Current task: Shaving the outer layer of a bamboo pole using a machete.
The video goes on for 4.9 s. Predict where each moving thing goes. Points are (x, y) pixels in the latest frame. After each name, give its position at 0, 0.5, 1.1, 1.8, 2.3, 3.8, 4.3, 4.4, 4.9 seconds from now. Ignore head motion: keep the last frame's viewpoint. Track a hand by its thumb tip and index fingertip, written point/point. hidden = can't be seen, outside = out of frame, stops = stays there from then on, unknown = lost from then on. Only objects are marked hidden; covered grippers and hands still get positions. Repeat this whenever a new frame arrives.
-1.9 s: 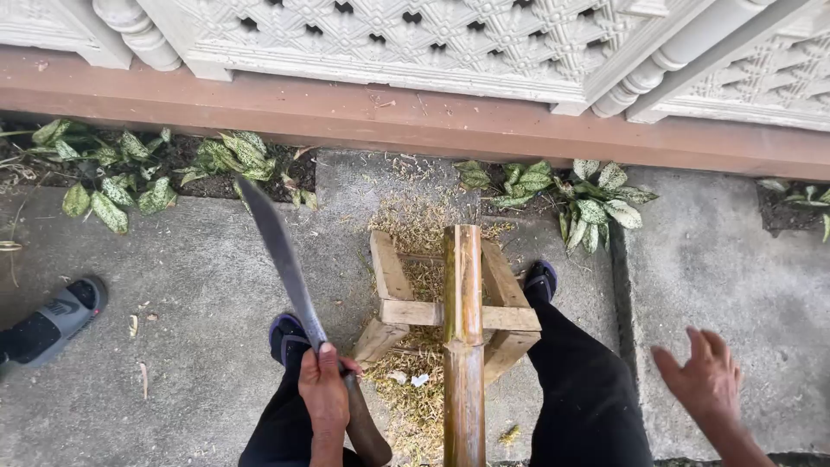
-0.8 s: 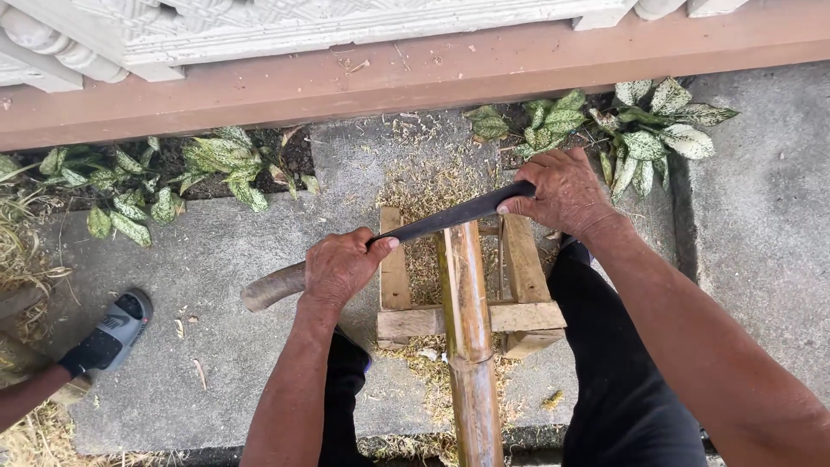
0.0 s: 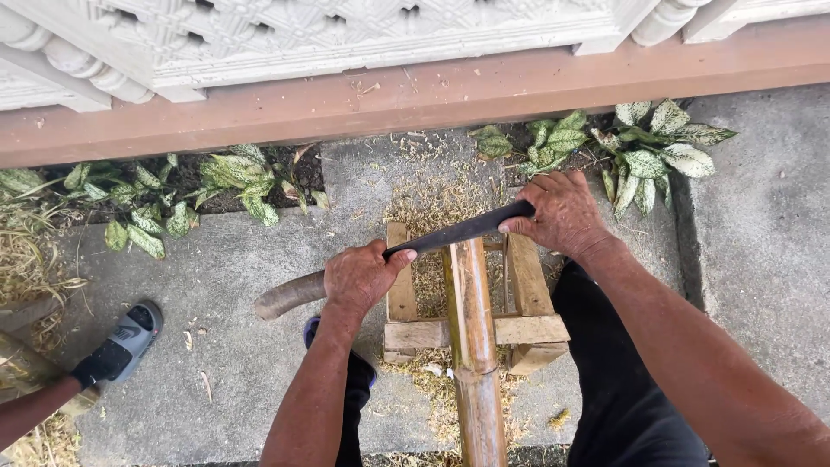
machete with wooden handle: (415, 245) (415, 244) (420, 290) (420, 329) (411, 262) (414, 257) (417, 255) (419, 269) (423, 354)
left hand: (413, 253)/(386, 266) (412, 254)/(382, 266) (414, 301)/(387, 311) (414, 343)/(388, 355) (405, 271)/(380, 283) (406, 267)/(383, 279) (409, 264)/(388, 271) (409, 279)/(389, 286) (417, 361)/(393, 365)
right hand: (502, 232)/(526, 204) (500, 229)/(524, 200) (503, 282)/(527, 256) (504, 319)/(524, 293) (494, 251)/(517, 223) (493, 243)/(518, 226) (492, 240)/(517, 217) (491, 255)/(516, 234) (499, 353)/(522, 324)

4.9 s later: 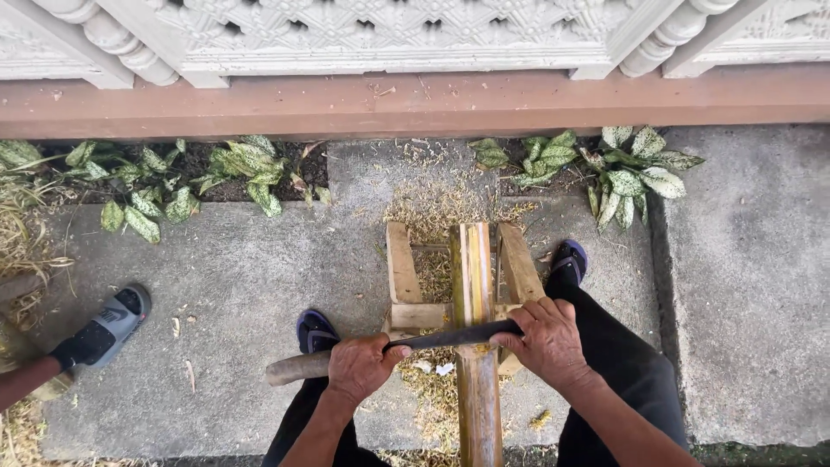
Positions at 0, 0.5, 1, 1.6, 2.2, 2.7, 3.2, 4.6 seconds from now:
machete with wooden handle: (418, 342) (416, 253) (415, 344) (416, 286) (411, 320) (414, 258) (413, 266) (416, 295)
left hand: (411, 350)/(384, 355) (409, 265)/(387, 273) (407, 353)/(379, 362) (405, 293)/(383, 307) (398, 329)/(376, 339) (407, 269)/(387, 277) (404, 276)/(382, 284) (408, 298)/(384, 311)
right hand: (492, 341)/(513, 316) (482, 241)/(510, 222) (485, 340)/(511, 322) (483, 272)/(511, 261) (477, 314)/(502, 295) (482, 247)/(504, 227) (481, 259)/(506, 239) (493, 294)/(519, 276)

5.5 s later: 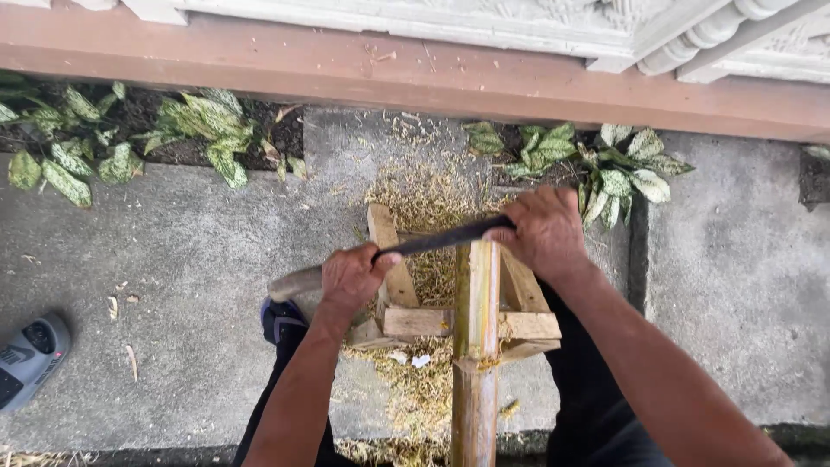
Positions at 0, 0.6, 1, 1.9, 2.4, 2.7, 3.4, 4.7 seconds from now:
machete with wooden handle: (412, 248) (410, 275) (405, 281) (392, 325) (398, 297) (396, 305) (397, 285) (396, 278)
left hand: (400, 259)/(377, 272) (397, 282)/(369, 290) (395, 292)/(368, 297) (384, 327)/(351, 332) (390, 306)/(357, 318) (380, 307)/(352, 324) (387, 291)/(355, 306) (379, 286)/(349, 304)
right hand: (487, 240)/(507, 224) (488, 277)/(513, 263) (485, 285)/(512, 278) (480, 334)/(488, 310) (487, 298)/(503, 280) (481, 303)/(495, 287) (485, 282)/(498, 262) (483, 269)/(495, 245)

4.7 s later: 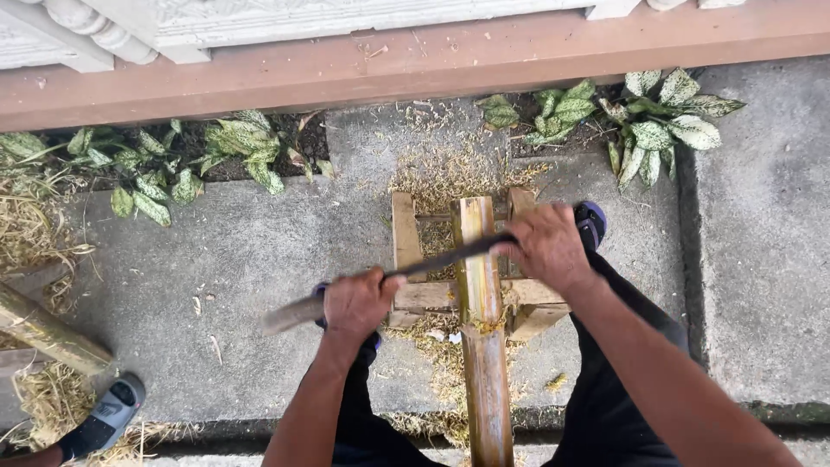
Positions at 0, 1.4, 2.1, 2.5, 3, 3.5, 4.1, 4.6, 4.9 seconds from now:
machete with wooden handle: (414, 269) (415, 309) (412, 299) (412, 292) (415, 304) (417, 306) (403, 318) (406, 228) (414, 224)
left hand: (400, 277)/(376, 296) (405, 318)/(384, 324) (404, 308)/(382, 315) (403, 302)/(381, 304) (406, 310)/(382, 317) (406, 319)/(386, 325) (399, 326)/(374, 330) (408, 237)/(381, 252) (412, 237)/(381, 248)
right hand: (494, 253)/(506, 228) (502, 296)/(512, 276) (500, 293)/(514, 272) (492, 290)/(510, 274) (494, 302)/(513, 282) (484, 295)/(501, 279) (491, 303)/(502, 287) (500, 204)/(515, 182) (496, 199)/(508, 171)

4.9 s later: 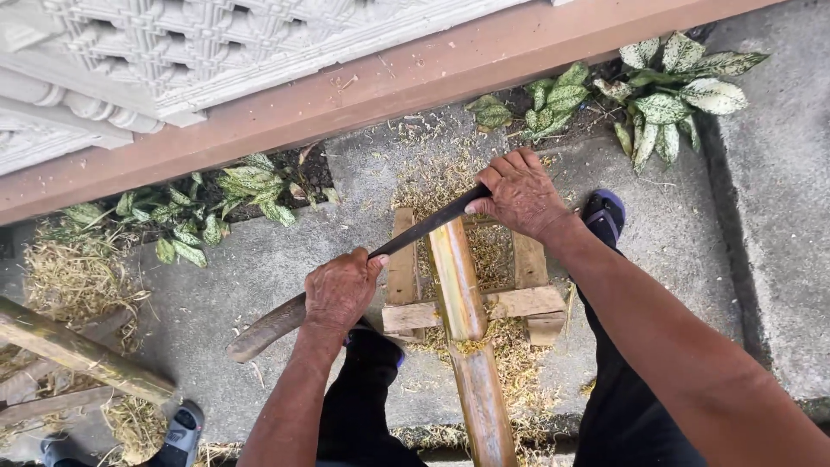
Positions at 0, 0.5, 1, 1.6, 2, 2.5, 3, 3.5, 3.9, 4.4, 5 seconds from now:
machete with wooden handle: (389, 248) (395, 250) (414, 330) (397, 296) (387, 249) (393, 262) (391, 268) (395, 285) (396, 283) (398, 323) (404, 346)
left hand: (387, 262)/(361, 275) (394, 258)/(371, 277) (420, 337)/(397, 349) (394, 305)/(372, 325) (385, 255)/(363, 273) (391, 272)/(369, 291) (391, 279)/(373, 295) (398, 294)/(376, 310) (394, 291)/(376, 312) (397, 324)/(380, 342) (406, 353)/(383, 369)
right hand: (470, 212)/(482, 181) (473, 212)/(487, 179) (499, 297)/(514, 264) (475, 264)/(488, 226) (465, 215)/(480, 177) (469, 224)/(482, 186) (468, 231)/(477, 194) (470, 244)/(479, 210) (469, 240)/(480, 204) (476, 279)/(481, 242) (484, 301)/(491, 264)

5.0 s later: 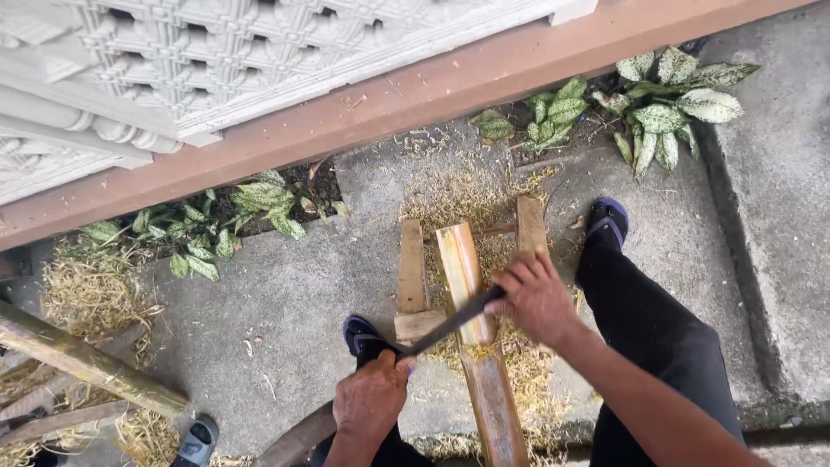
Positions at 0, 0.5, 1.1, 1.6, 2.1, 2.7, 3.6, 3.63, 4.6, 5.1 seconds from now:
machete with wooden handle: (410, 352) (411, 358) (390, 263) (387, 289) (387, 312) (404, 330) (406, 312) (404, 308) (411, 325) (405, 326)
left hand: (411, 359)/(390, 375) (410, 365)/(390, 377) (390, 271)/(372, 286) (384, 298)/(370, 315) (387, 320)/(370, 331) (407, 336)/(388, 351) (407, 322)/(388, 334) (405, 311)/(387, 325) (409, 329)/(391, 341) (399, 329)/(385, 343)
right hand: (487, 305)/(494, 267) (486, 318)/(492, 279) (465, 221)/(472, 184) (458, 244)/(464, 207) (465, 270)/(474, 230) (486, 288)/(494, 251) (484, 278)/(495, 238) (481, 267)/(492, 228) (490, 291)/(502, 253) (480, 287)/(493, 250)

